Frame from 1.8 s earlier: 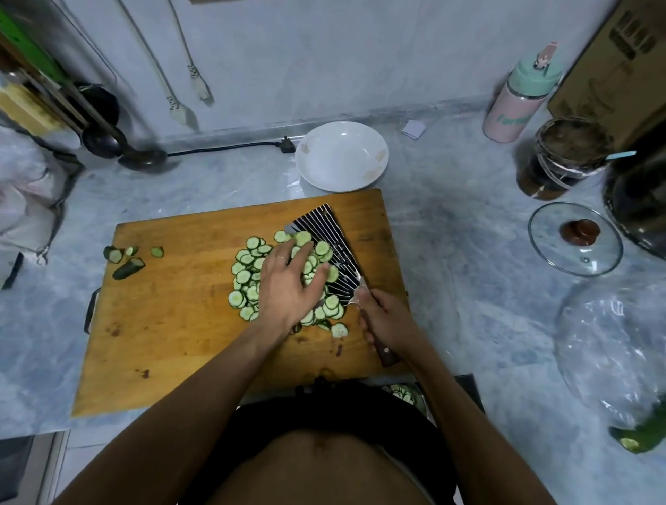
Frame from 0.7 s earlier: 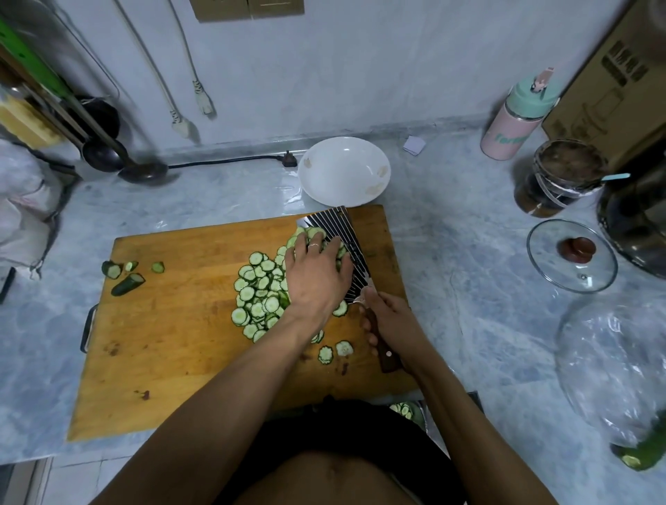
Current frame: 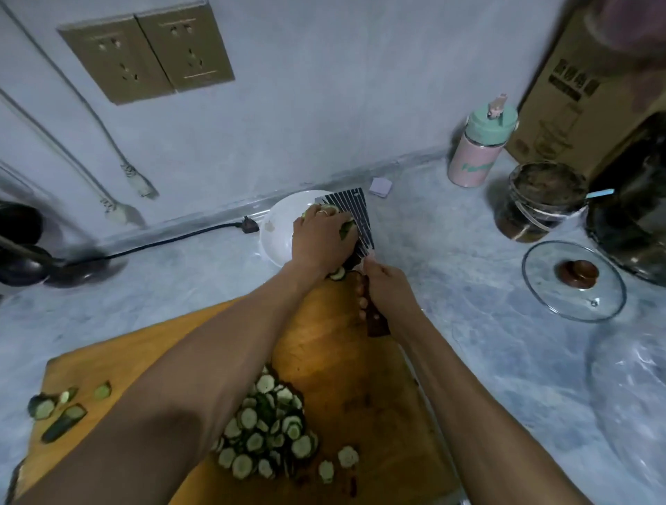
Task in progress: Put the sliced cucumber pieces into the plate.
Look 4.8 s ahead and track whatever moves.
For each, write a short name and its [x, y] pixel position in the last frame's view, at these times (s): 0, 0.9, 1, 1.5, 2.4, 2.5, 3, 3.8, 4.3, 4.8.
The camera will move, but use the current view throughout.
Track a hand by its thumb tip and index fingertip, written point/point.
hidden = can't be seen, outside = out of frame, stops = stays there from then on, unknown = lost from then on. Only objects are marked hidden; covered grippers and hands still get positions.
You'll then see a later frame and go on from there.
black striped cleaver: [360, 239] [348, 218] [349, 220] [350, 224] [390, 244] [400, 252] [400, 332] [417, 501] outside [284, 497]
white plate: [302, 224] [302, 224] [302, 224] [302, 224] [309, 229] [312, 239] [321, 300] stops
bunch of cucumber slices: [329, 227] [281, 215] [281, 215] [281, 215] [297, 232] [302, 240] [316, 310] [301, 315] stops
bunch of cucumber slices: [267, 429] [267, 429] [267, 429] [267, 429] [267, 429] [267, 429] [267, 429] [267, 429] [267, 429] [255, 418]
left hand: [352, 226]/[349, 220] [328, 251]/[330, 238] [326, 253]/[327, 243] [318, 226]/[338, 188] [281, 258]/[277, 254] [281, 270]/[279, 261] [283, 331]/[288, 325] [274, 388]/[267, 360] [257, 414]/[244, 373] [288, 447]/[262, 389]
right hand: [367, 256]/[358, 285] [359, 229]/[347, 252] [362, 230]/[350, 251] [364, 239]/[359, 265] [407, 259]/[394, 284] [418, 268]/[403, 292] [434, 359]/[427, 394] outside outside outside

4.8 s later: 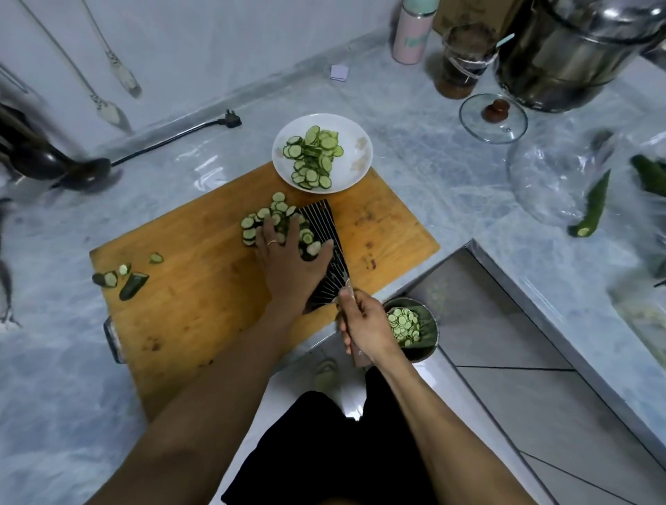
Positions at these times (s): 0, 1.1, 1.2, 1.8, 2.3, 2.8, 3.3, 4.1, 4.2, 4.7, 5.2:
black striped cleaver: [333, 269] [310, 232] [321, 214] [376, 149] [377, 143] [389, 134] [393, 132] [389, 132] [387, 136] [388, 132] [329, 168]
bunch of cucumber slices: [297, 233] [268, 204] [276, 185] [333, 130] [315, 141] [317, 153] stops
single cucumber slice: hidden hidden hidden hidden hidden [326, 199] [325, 198] [324, 197] [322, 198] [321, 165] hidden
left hand: [327, 243]/[294, 220] [291, 209]/[278, 199] [300, 192]/[288, 182] [361, 135]/[352, 136] [337, 156]/[335, 154] [336, 155]/[342, 135] [340, 160]/[344, 142] [336, 201]/[317, 203] [333, 199]/[319, 202] [321, 174]/[318, 156] [268, 255]/[245, 256]
right hand: [341, 291]/[340, 310] [320, 246]/[327, 271] [328, 229]/[333, 254] [382, 159]/[384, 187] [394, 147]/[398, 175] [406, 142]/[415, 165] [410, 137]/[416, 161] [409, 141]/[413, 171] [408, 144]/[412, 173] [409, 142]/[409, 173] [359, 175]/[370, 192]

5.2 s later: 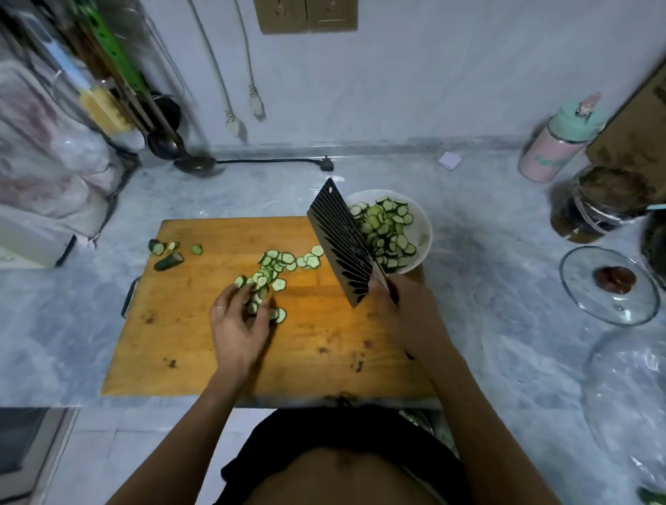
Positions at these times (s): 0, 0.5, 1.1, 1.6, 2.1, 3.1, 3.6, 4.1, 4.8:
black striped cleaver: [351, 256] [337, 254] [317, 298] [318, 348] [286, 339] [283, 334] [382, 280] [421, 250] [435, 240]
bunch of cucumber slices: [271, 276] [263, 274] [272, 292] [276, 313] [273, 304] [281, 295] [376, 231] [391, 214] [380, 222]
left hand: [264, 300]/[252, 289] [318, 268]/[319, 255] [286, 270]/[287, 248] [271, 290]/[280, 285] [284, 292]/[281, 272] [307, 293]/[301, 265] [407, 238]/[406, 218] [397, 227]/[397, 213] [384, 252]/[397, 239]
right hand: [375, 277]/[382, 298] [356, 288]/[361, 293] [328, 334]/[337, 344] [326, 380]/[319, 396] [289, 364]/[283, 383] [284, 356]/[277, 383] [387, 296]/[371, 325] [431, 268]/[426, 298] [445, 260]/[443, 285]

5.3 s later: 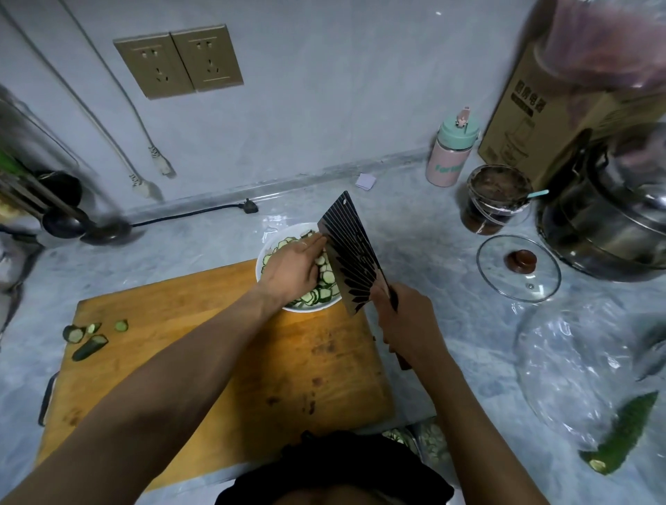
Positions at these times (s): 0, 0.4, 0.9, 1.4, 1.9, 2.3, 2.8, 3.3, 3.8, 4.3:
black striped cleaver: [355, 264] [362, 264] [381, 279] [387, 276] [365, 272] [327, 285] [337, 296] [350, 291] [341, 292] [268, 339]
bunch of cucumber slices: [307, 273] [307, 273] [307, 273] [309, 262] [286, 274] stops
left hand: [312, 264]/[325, 234] [313, 260]/[324, 237] [285, 284]/[283, 259] [322, 273]/[315, 251] [300, 304]/[314, 285] [263, 316]/[275, 302] [277, 324]/[274, 314] [256, 279]/[263, 274] [256, 283]/[264, 279] [203, 380]/[210, 375]
right hand: [373, 284]/[380, 309] [380, 284]/[384, 309] [396, 299]/[389, 328] [400, 297]/[396, 327] [380, 294]/[380, 328] [345, 306]/[348, 338] [355, 319]/[359, 352] [367, 314]/[366, 342] [361, 314]/[361, 343] [288, 362]/[302, 378]

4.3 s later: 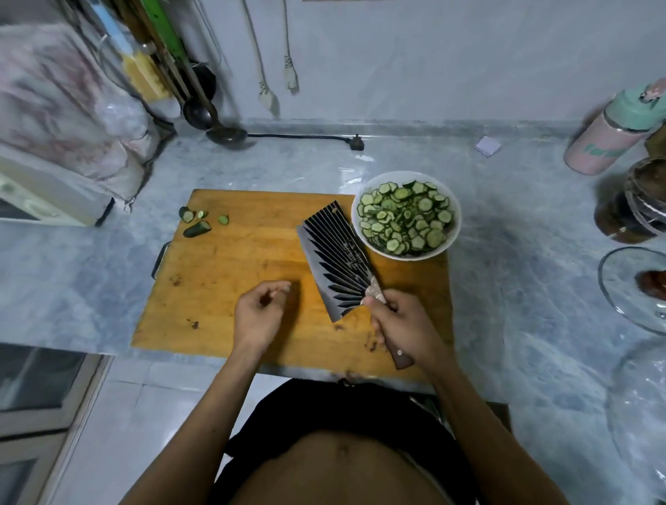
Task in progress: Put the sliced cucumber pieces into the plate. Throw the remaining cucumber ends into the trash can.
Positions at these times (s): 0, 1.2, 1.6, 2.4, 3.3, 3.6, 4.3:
black striped cleaver: [346, 273] [344, 301] [344, 301] [344, 301] [346, 297] [339, 294] [267, 246]
white plate: [406, 214] [406, 214] [406, 214] [402, 154] [397, 160] stops
bunch of cucumber slices: [404, 217] [404, 217] [404, 217] [401, 151] [394, 162] stops
left hand: [284, 287]/[292, 284] [209, 247]/[213, 242] [305, 215]/[312, 215] [362, 170]/[366, 162] [320, 248]/[329, 245] [276, 262]/[286, 259] [208, 222]/[189, 203]
right hand: [366, 297]/[375, 316] [291, 243]/[306, 260] [417, 252]/[407, 270] [439, 190]/[437, 194] [365, 321]/[387, 318] [352, 323]/[364, 328] [268, 280]/[271, 280]

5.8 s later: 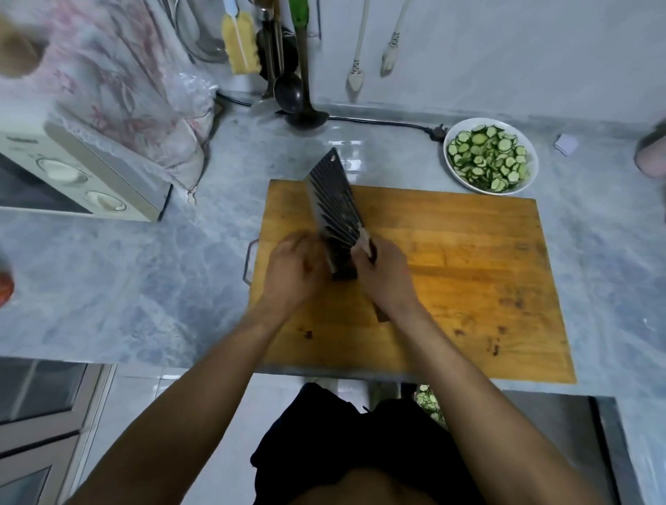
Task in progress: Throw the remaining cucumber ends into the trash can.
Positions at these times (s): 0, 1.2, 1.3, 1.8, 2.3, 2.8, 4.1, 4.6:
black striped cleaver: [341, 224] [353, 242] [332, 239] [412, 264] [422, 278] [545, 255] [453, 295] [312, 321]
cucumber ends: [307, 260] [276, 263] [265, 268] [275, 257] [348, 254] [393, 266] [303, 317] [239, 327]
left hand: [318, 256]/[319, 240] [296, 247]/[298, 258] [284, 251]/[288, 261] [293, 241]/[298, 253] [373, 243]/[374, 253] [421, 255]/[423, 268] [326, 299]/[331, 309] [258, 308]/[266, 315]
right hand: [356, 246]/[361, 260] [367, 265]/[376, 284] [347, 258]/[354, 277] [423, 286]/[428, 297] [442, 307]/[444, 308] [559, 296]/[558, 281] [448, 344]/[453, 315] [327, 351]/[330, 371]

